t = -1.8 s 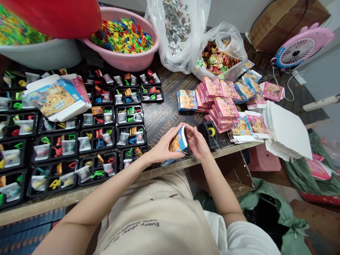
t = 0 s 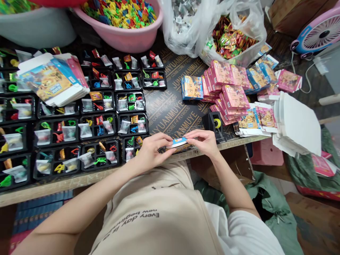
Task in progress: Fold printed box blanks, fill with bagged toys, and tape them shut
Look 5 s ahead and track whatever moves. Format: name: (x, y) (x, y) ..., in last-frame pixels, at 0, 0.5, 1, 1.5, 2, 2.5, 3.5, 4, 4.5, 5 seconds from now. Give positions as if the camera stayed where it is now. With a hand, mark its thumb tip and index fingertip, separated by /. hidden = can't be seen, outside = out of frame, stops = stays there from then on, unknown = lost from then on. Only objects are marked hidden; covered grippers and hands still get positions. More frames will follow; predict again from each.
blue printed toy box: (178, 144) (180, 146) (187, 133) (188, 132) (193, 132) (190, 131) (167, 116) (195, 81) stops
blue printed toy box: (49, 81) (49, 81) (49, 81) (49, 81) (49, 81) (49, 81) (49, 81) (49, 77) (18, 68) (159, 137)
left hand: (175, 146)/(174, 148) (176, 151)/(178, 151) (188, 135)/(189, 127) (188, 136)/(193, 126) (189, 135)/(195, 127) (184, 135)/(192, 132) (169, 118)/(156, 103) (69, 79)/(48, 78) (22, 60)/outside (161, 140)/(163, 125)
right hand: (186, 140)/(186, 139) (186, 149)/(186, 149) (226, 138)/(225, 137) (229, 143)/(228, 146) (228, 146)/(227, 147) (196, 137)/(188, 136) (166, 129)/(177, 105) (183, 84)/(197, 73) (169, 127)/(170, 117) (162, 130)/(173, 123)

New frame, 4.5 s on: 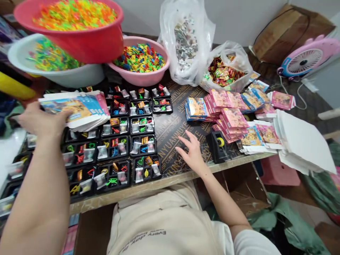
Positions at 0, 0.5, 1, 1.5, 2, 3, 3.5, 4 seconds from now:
blue printed toy box: (64, 107) (170, 159) (173, 157) (184, 151) (187, 156) (190, 159) (197, 156) (196, 155)
left hand: (68, 101)/(50, 103) (171, 161)/(172, 147) (175, 168)/(182, 151) (175, 145)/(180, 145) (178, 155)/(186, 150) (188, 165)/(187, 163) (190, 157)/(200, 155) (191, 156)/(200, 155)
right hand: (176, 147)/(176, 138) (171, 151)/(180, 145) (187, 161)/(188, 137) (187, 155)/(188, 150) (195, 154)/(192, 151) (196, 164)/(196, 159) (227, 156)/(226, 157) (229, 163)/(229, 166)

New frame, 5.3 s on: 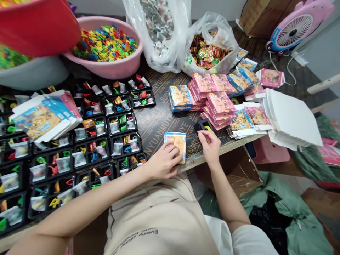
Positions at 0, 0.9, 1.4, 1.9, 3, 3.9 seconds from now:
blue printed toy box: (181, 96) (179, 102) (172, 105) (169, 110) (179, 97) (179, 97)
blue printed toy box: (175, 147) (174, 145) (174, 145) (174, 145) (173, 139) (108, 173)
left hand: (180, 162)/(184, 155) (177, 113)/(171, 108) (172, 112)/(167, 110) (170, 112)/(167, 111) (182, 156)/(179, 135) (120, 187)/(135, 130)
right hand: (200, 133)/(197, 133) (178, 109)/(181, 104) (178, 107)/(176, 101) (174, 113)/(177, 101) (179, 121)/(181, 113) (146, 111)/(147, 91)

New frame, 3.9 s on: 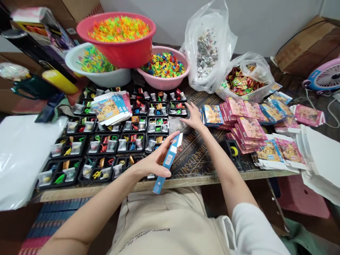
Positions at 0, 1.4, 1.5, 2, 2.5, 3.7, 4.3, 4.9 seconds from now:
blue printed toy box: (168, 161) (181, 156) (182, 157) (184, 155) (190, 154) (201, 161) (194, 165) (192, 166)
black plastic tray of toys: (178, 109) (203, 152) (204, 156) (203, 151) hidden hidden hidden hidden
left hand: (171, 175)/(180, 134) (179, 168)/(186, 138) (181, 171)/(187, 140) (185, 168)/(191, 142) (193, 165)/(196, 140) (195, 152)/(197, 152) (191, 154)/(192, 154) (186, 160)/(186, 157)
right hand: (180, 120)/(185, 104) (203, 166)/(199, 139) (202, 169)/(197, 143) (202, 162)/(202, 139) (204, 152)/(197, 149) (202, 155)/(216, 144) (208, 157)/(205, 155) (203, 159)/(201, 156)

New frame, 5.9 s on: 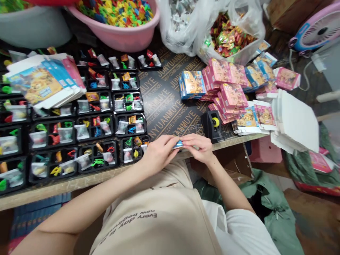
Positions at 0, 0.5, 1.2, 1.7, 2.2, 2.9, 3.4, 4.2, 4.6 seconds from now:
blue printed toy box: (178, 145) (180, 131) (179, 131) (182, 130) (181, 112) (196, 77) stops
blue printed toy box: (36, 84) (36, 84) (36, 84) (36, 84) (36, 84) (36, 84) (16, 75) (169, 132) (166, 133)
left hand: (174, 148)/(178, 142) (172, 134)/(189, 129) (172, 133)/(187, 130) (174, 134)/(183, 131) (182, 121)/(194, 114) (124, 67)/(119, 55) (54, 84)/(3, 73) (166, 150)/(174, 124) (169, 151)/(176, 133)
right hand: (182, 148)/(181, 146) (221, 137)/(220, 137) (224, 142)/(223, 145) (186, 134)/(179, 135) (191, 135)/(187, 136) (188, 138)/(187, 137) (187, 137)/(186, 137) (170, 129)/(184, 129) (180, 135)/(183, 113)

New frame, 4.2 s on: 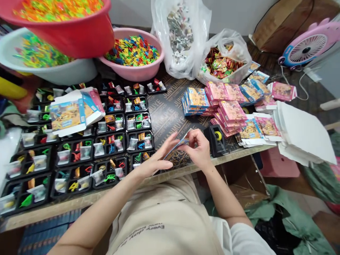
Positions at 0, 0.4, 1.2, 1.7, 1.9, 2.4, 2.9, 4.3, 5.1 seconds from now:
blue printed toy box: (175, 147) (173, 148) (182, 154) (184, 154) (185, 154) (190, 155) (191, 146) (192, 145) (181, 178)
left hand: (174, 164)/(180, 139) (176, 165)/(182, 148) (176, 153)/(181, 147) (182, 149)/(180, 145) (181, 149)/(181, 147) (186, 159)/(185, 158) (181, 149)/(197, 145) (188, 151)/(194, 148) (185, 177)/(187, 154)
right hand: (177, 144)/(188, 144) (186, 150)/(187, 129) (192, 149)/(188, 146) (194, 149)/(195, 146) (193, 149)/(194, 148) (196, 162)/(194, 156) (224, 150)/(223, 151) (194, 152)/(189, 150) (200, 169)/(189, 165)

